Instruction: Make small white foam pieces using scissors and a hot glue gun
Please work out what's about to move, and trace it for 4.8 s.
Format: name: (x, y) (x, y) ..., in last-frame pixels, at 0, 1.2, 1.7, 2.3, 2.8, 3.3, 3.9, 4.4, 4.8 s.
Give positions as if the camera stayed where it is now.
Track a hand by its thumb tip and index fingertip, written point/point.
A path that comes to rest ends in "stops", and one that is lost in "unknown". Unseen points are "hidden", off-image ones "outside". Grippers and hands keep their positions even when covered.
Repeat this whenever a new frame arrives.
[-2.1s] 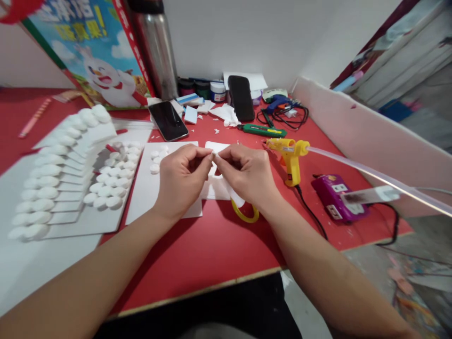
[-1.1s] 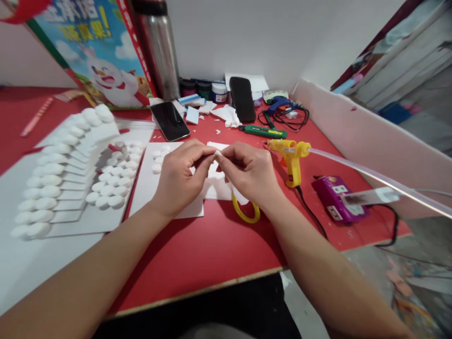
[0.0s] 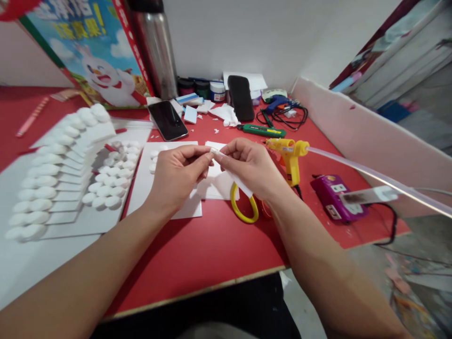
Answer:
white strip with a rolled end: (220, 158) (216, 154) (218, 158) (224, 168) (215, 157) (219, 150) (227, 161) (222, 160) (228, 165)
left hand: (216, 154)/(218, 151) (217, 155)/(225, 159) (214, 154)/(214, 156) (210, 155)/(212, 158) (212, 156)/(214, 157) (214, 158)/(223, 154) (212, 154)/(218, 155) (214, 154)/(215, 156) (214, 158)/(222, 158)
right hand: (206, 156)/(222, 158) (212, 153)/(222, 158) (214, 159)/(221, 159) (213, 148)/(217, 157) (209, 159)/(221, 162) (211, 151)/(222, 156) (236, 126)/(232, 143) (214, 158)/(218, 165) (221, 146)/(217, 157)

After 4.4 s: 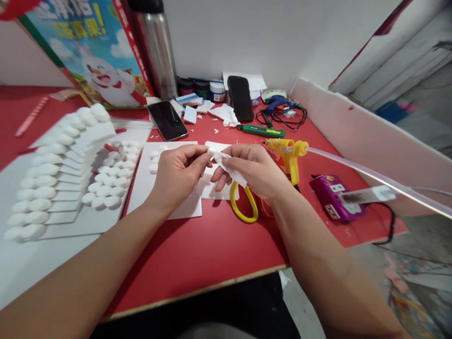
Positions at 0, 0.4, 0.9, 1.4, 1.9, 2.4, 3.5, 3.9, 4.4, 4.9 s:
white strip with a rolled end: (222, 160) (227, 165) (216, 155) (214, 152) (219, 152) (213, 155) (223, 163) (211, 152) (214, 150) (215, 154)
left hand: (214, 154)/(215, 156) (214, 158)/(221, 158) (216, 157)/(219, 157) (212, 155)/(217, 160) (216, 158)/(225, 154) (214, 156)/(223, 158) (210, 153)/(215, 156) (211, 153)/(212, 156) (211, 156)/(219, 150) (219, 160)/(222, 156)
right hand: (214, 158)/(217, 165) (221, 146)/(217, 157) (212, 156)/(219, 168) (214, 154)/(215, 167) (218, 153)/(219, 164) (208, 151)/(216, 166) (217, 148)/(214, 158) (212, 153)/(215, 164) (214, 153)/(214, 165) (216, 156)/(217, 166)

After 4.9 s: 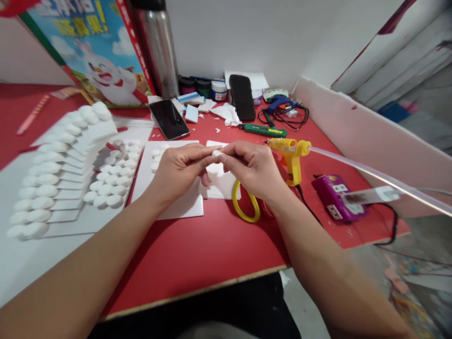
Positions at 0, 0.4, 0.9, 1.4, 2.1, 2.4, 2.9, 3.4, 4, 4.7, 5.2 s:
white strip with a rolled end: (217, 153) (217, 152) (216, 150) (217, 153) (214, 152) (224, 163) (213, 151) (214, 151) stops
left hand: (221, 159)/(224, 155) (216, 153)/(220, 153) (216, 154)/(218, 159) (218, 157)/(225, 155) (215, 154)/(218, 154) (213, 156)/(218, 156) (213, 153)/(217, 152) (218, 154)/(219, 152) (218, 157)/(222, 155) (223, 157)/(220, 152) (219, 158)/(223, 150)
right hand: (218, 155)/(219, 165) (214, 154)/(218, 164) (218, 154)/(220, 170) (219, 155)/(219, 166) (216, 155)/(219, 171) (224, 142)/(212, 158) (212, 155)/(225, 170) (219, 156)/(220, 170) (220, 156)/(217, 165) stops

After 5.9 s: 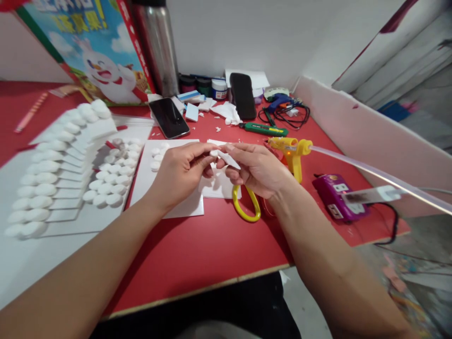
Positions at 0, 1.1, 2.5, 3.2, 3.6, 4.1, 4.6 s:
white strip with a rolled end: (222, 156) (214, 151) (221, 155) (218, 154) (214, 151) (216, 157) (220, 156)
right hand: (222, 147)/(220, 153) (215, 154)/(219, 162) (228, 138)/(228, 150) (222, 156)/(225, 160) (217, 156)/(222, 159) (220, 163)/(222, 163) (222, 153)/(224, 156)

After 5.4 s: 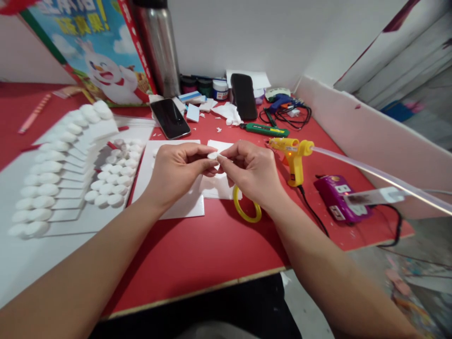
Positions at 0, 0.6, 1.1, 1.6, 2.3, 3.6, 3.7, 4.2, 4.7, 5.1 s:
left hand: (227, 160)/(221, 153) (223, 163)/(224, 155) (223, 159)/(222, 155) (222, 166)/(225, 161) (220, 159)/(223, 162) (222, 157)/(220, 162) (220, 157)/(219, 161) (224, 160)/(223, 166) (222, 161)/(221, 166) (221, 159)/(219, 162)
right hand: (216, 157)/(221, 163) (218, 159)/(222, 167) (217, 159)/(223, 166) (215, 163)/(221, 168) (243, 120)/(236, 155) (227, 161)/(227, 154) (220, 167)/(223, 153) (216, 158)/(225, 162) (217, 158)/(224, 161) (233, 158)/(237, 174)

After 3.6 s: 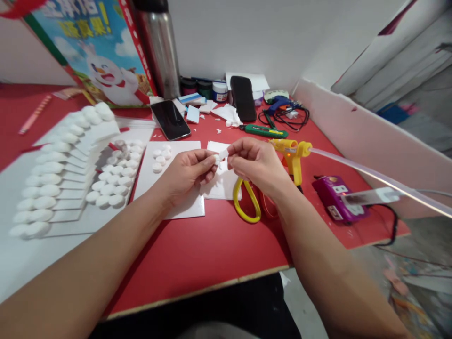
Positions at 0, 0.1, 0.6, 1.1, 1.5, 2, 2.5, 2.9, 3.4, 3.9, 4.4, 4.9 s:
white strip with a rolled end: (220, 156) (219, 155) (218, 162) (218, 163) (220, 159) (220, 156) (216, 149) (210, 146) stops
yellow hot glue gun: (292, 153) (292, 153) (292, 153) (292, 153) (292, 153) (291, 152) (297, 136) (261, 149) (249, 158) (249, 157) (255, 154) (251, 156)
left hand: (222, 158)/(220, 163) (221, 158)/(219, 162) (224, 161)/(223, 167) (222, 162)/(221, 166) (221, 160)/(219, 163) (219, 158)/(219, 161) (217, 153)/(215, 155) (208, 151)/(209, 152) (213, 151)/(212, 151) stops
right hand: (227, 162)/(227, 155) (220, 168)/(223, 154) (216, 159)/(225, 163) (217, 159)/(224, 162) (233, 159)/(237, 174) (287, 170)/(298, 165) (275, 153)/(279, 159) (246, 162)/(250, 178) (237, 171)/(245, 185) (237, 170)/(249, 185) (241, 167)/(256, 186) (239, 170)/(245, 182)

